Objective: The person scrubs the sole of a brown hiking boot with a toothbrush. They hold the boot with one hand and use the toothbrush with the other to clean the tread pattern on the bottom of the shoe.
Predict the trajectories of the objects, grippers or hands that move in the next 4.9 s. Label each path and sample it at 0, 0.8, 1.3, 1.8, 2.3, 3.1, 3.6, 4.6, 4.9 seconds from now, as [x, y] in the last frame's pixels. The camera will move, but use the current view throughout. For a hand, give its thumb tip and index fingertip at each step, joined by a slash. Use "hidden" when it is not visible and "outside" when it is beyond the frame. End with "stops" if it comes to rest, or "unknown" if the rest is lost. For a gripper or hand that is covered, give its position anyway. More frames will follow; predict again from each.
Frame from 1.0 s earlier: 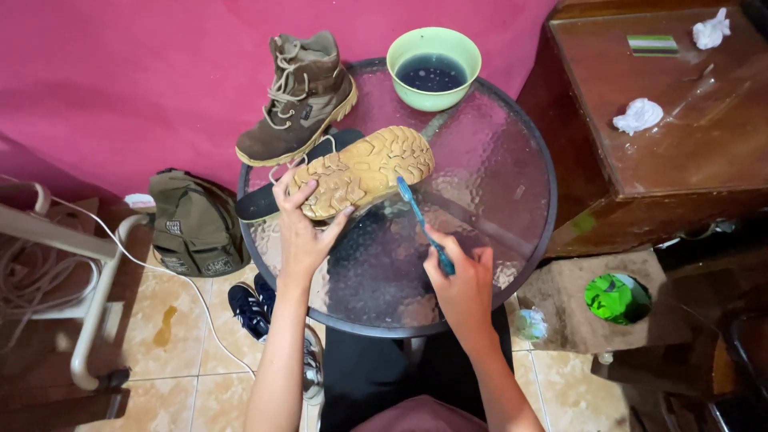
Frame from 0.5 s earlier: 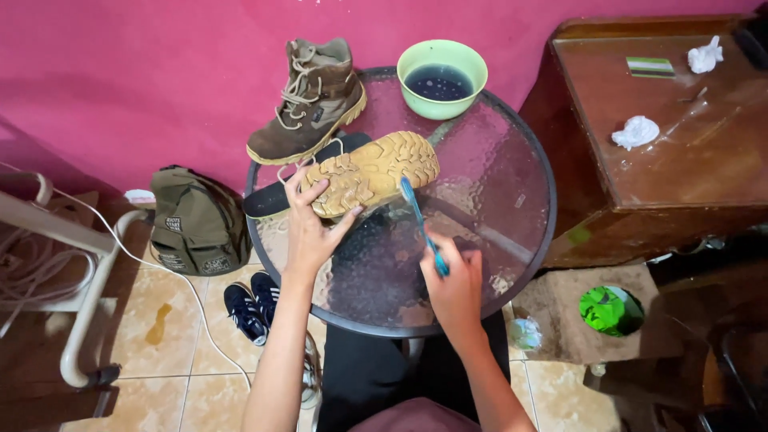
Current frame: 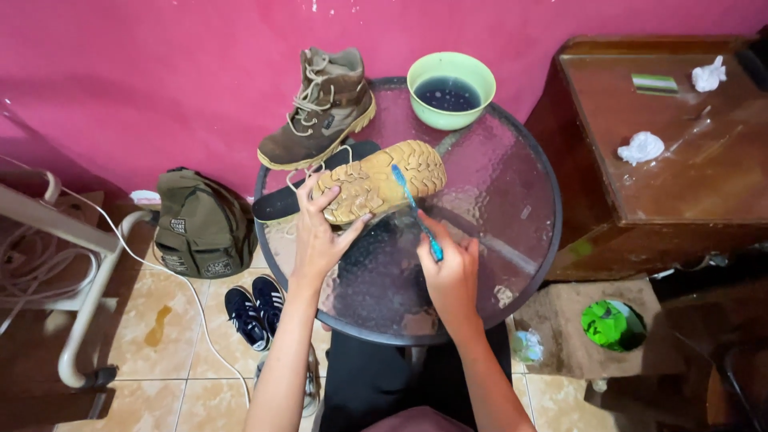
blue toothbrush: [416, 212] [416, 211] [419, 218] [442, 204] [427, 200] [443, 182] [443, 190] [446, 179] [452, 205]
right hand: [423, 238]/[419, 219] [423, 237]/[418, 217] [422, 245]/[418, 223] [445, 230]/[443, 209] [431, 224]/[429, 205] [446, 207]/[443, 189] [448, 214]/[447, 194] [447, 200]/[445, 176] [449, 228]/[447, 208]

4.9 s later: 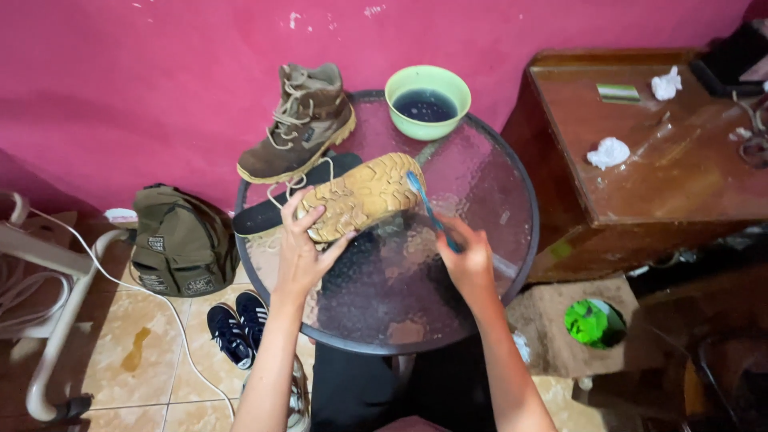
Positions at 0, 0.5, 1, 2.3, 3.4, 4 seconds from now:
blue toothbrush: [432, 212] [426, 202] [426, 207] [435, 209] [436, 197] [440, 209]
right hand: [430, 235]/[428, 215] [432, 218]/[431, 208] [430, 232]/[427, 214] [435, 233]/[435, 214] [433, 213]/[432, 198] [444, 232]/[441, 216]

